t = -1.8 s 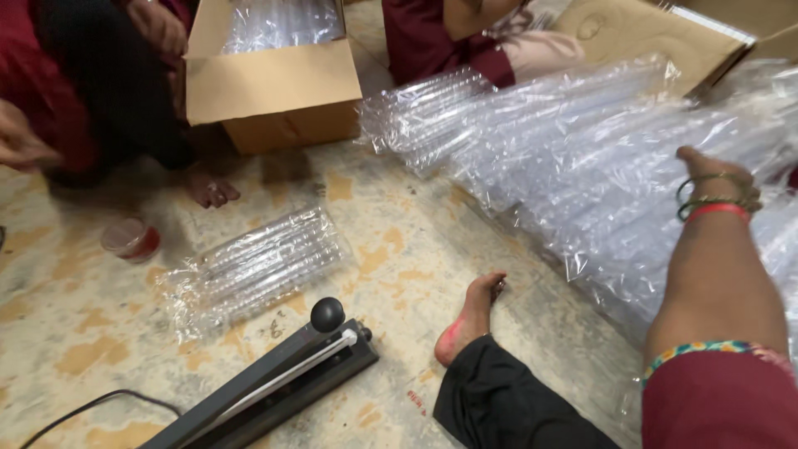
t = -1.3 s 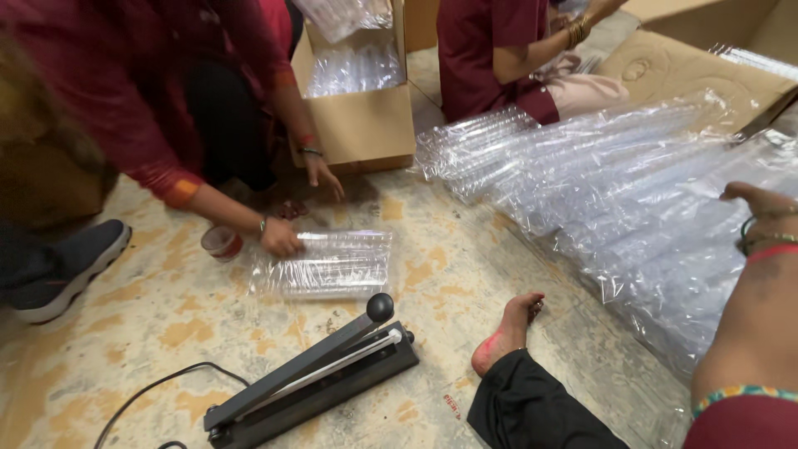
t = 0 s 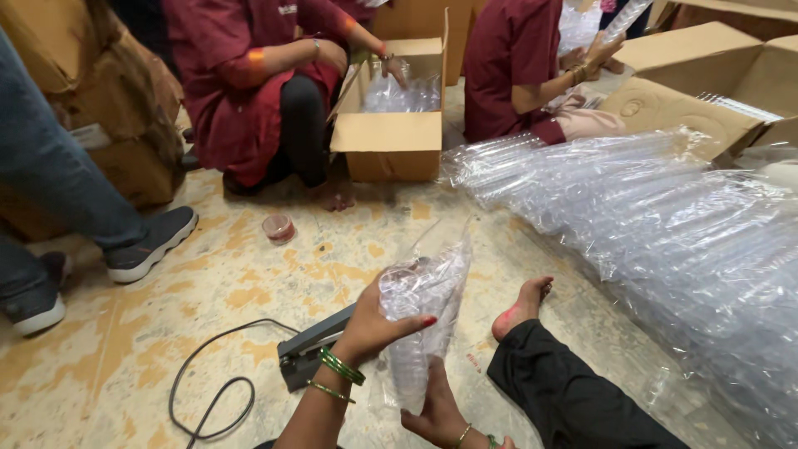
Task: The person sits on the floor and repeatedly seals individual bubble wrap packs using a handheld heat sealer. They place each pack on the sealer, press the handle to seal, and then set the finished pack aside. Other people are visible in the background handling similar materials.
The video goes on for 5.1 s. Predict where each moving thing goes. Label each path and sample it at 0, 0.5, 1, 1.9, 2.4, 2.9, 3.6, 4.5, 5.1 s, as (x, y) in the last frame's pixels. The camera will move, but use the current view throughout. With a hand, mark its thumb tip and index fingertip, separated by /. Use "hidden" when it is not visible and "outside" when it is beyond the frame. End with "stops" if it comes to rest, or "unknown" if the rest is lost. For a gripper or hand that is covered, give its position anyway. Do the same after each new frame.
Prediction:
clear plastic pack: (421, 318) (436, 332) (438, 350) (409, 401) (387, 392) (397, 390) (428, 386) (470, 360) (436, 393)
left hand: (430, 323)/(414, 270) (449, 348)/(442, 334) (425, 380)/(415, 374) outside/(398, 402) (349, 413)/(342, 410) (330, 378)/(319, 371) (385, 361)/(365, 323) (421, 237)/(424, 239) (370, 297)/(371, 298)
right hand: (401, 414)/(422, 353) (409, 408)/(426, 365) (438, 389)/(437, 343) (457, 396)/(457, 386) (453, 387)/(439, 375) (478, 355)/(495, 343) (488, 353)/(506, 354) (508, 404)/(491, 375) (475, 414)/(458, 400)

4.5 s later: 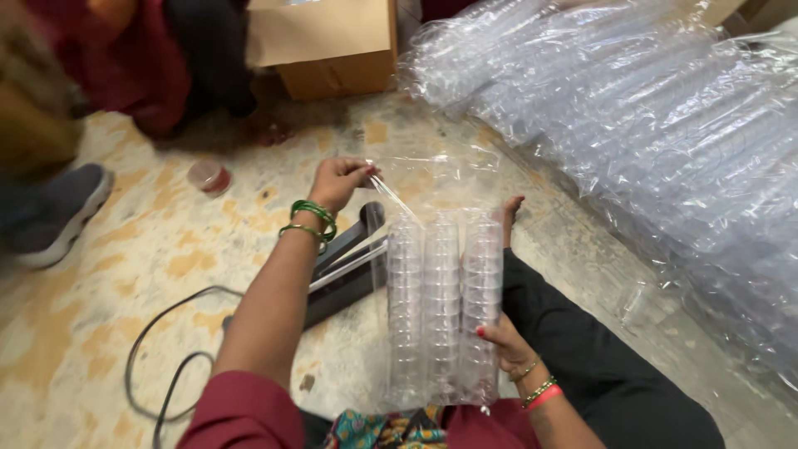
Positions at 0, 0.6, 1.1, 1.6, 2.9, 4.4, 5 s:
black heat sealer: (330, 277) (330, 277) (330, 277) (328, 276) (318, 281) stops
clear plastic pack: (440, 293) (413, 331) (395, 332) (417, 329) (413, 347) (409, 159) (333, 193)
left hand: (372, 166)/(377, 167) (330, 237)/(332, 238) (293, 265)/(297, 268) (309, 269)/(310, 277) (295, 274)/(292, 283) (407, 359)/(398, 347) (397, 380)/(395, 366)
right hand: (481, 331)/(465, 301) (450, 342)/(435, 327) (414, 334)/(415, 312) (395, 196)/(409, 203) (394, 208)/(408, 218) (424, 186)/(430, 148) (716, 101)/(748, 89)

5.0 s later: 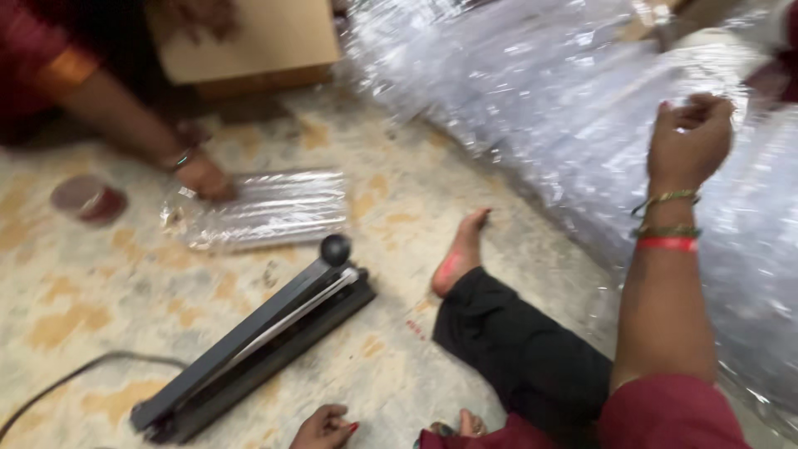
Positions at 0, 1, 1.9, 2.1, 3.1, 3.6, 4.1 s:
black heat sealer: (256, 349) (256, 349) (256, 349) (256, 349) (256, 349) (256, 349) (270, 327)
clear plastic pack: hidden (601, 177) (335, 401) (339, 409) (406, 345) (342, 375) (364, 370)
left hand: (360, 418)/(356, 400) (366, 388)/(352, 355) (284, 385)/(292, 364) (259, 414)/(263, 392) (324, 229)/(321, 230) (228, 301)/(226, 303) (254, 311)/(252, 320)
right hand: (657, 114)/(685, 103) (595, 283)/(610, 234) (390, 398)/(389, 337) (406, 336)/(419, 335) (437, 334)/(425, 321) (384, 296)/(382, 278) (334, 216)/(347, 224)

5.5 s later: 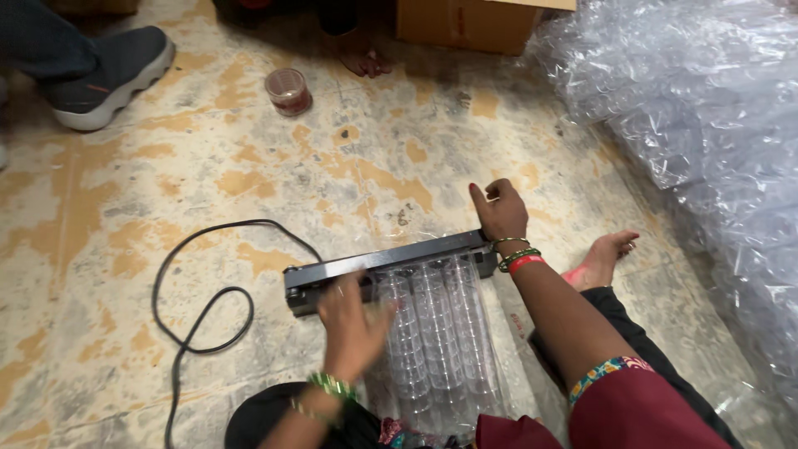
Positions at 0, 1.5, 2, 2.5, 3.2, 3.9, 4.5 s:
clear plastic pack: (436, 337) (463, 156) (476, 156) hidden hidden hidden hidden
clear plastic pack: hidden hidden hidden hidden hidden (651, 266) (454, 304)
left hand: (393, 308)/(359, 272) (448, 352)/(445, 333) (420, 371)/(418, 351) (416, 375)/(405, 350) (425, 368)/(418, 345) (561, 211)/(611, 233) (428, 333)/(441, 284)
right hand: (471, 187)/(489, 193) (506, 177)/(510, 142) (651, 245)/(661, 227) outside outside (638, 405)/(663, 325) (456, 333)/(513, 277)

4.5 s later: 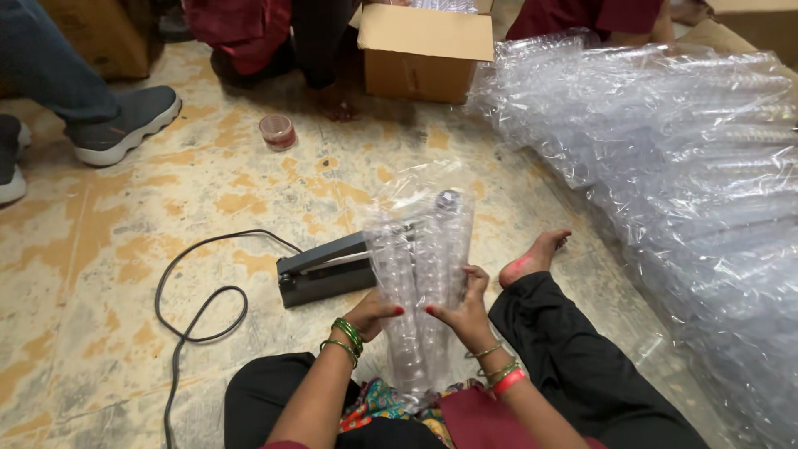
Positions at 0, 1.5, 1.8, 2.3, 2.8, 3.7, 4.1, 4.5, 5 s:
black heat sealer: (349, 262) (349, 262) (349, 262) (349, 262) (349, 262) (349, 262) (349, 262) (349, 262) (372, 256)
clear plastic pack: (420, 287) (429, 312) (459, 322) (459, 328) (452, 338) (465, 307) (437, 327) (400, 322) (420, 321)
left hand: (398, 309)/(410, 276) (361, 294)/(342, 286) (381, 318)/(343, 243) (412, 303)/(407, 302) (397, 303)/(395, 291) (448, 171)/(442, 172) (397, 212)/(396, 209) (333, 226)/(327, 229) (353, 231)/(350, 237)
right hand: (423, 309)/(466, 260) (534, 288)/(550, 276) (514, 293)/(549, 288) (553, 333)/(587, 320) (549, 327)/(561, 300) (492, 336)/(482, 318) (475, 344)/(465, 335) (426, 337)/(418, 325) (459, 167)/(456, 180)

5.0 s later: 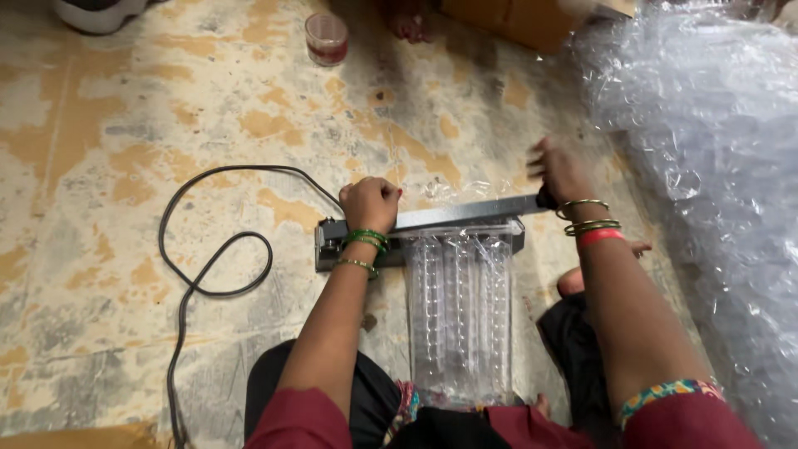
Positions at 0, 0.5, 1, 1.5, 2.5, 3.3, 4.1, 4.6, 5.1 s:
clear plastic pack: (459, 309) (461, 320) (454, 322) (452, 317) (742, 234) (623, 104) (623, 104) (623, 104) hidden
clear plastic pack: hidden (524, 93) (524, 93) (524, 93) (524, 93) (524, 93) (524, 93) (535, 205) (556, 205)
left hand: (399, 190)/(394, 197) (397, 207)/(393, 215) (392, 206)/(386, 213) (406, 193)/(388, 178) (441, 329)/(421, 314) (412, 342)/(410, 338) (408, 340)/(394, 327) (411, 362)/(402, 348) (428, 347)/(414, 335)
right hand: (547, 141)/(532, 155) (508, 191)/(513, 213) (508, 187)/(510, 208) (506, 178)/(516, 204) (657, 258)/(688, 254) (578, 187)/(587, 166) outside (547, 221)/(555, 170) (576, 212)/(584, 170)

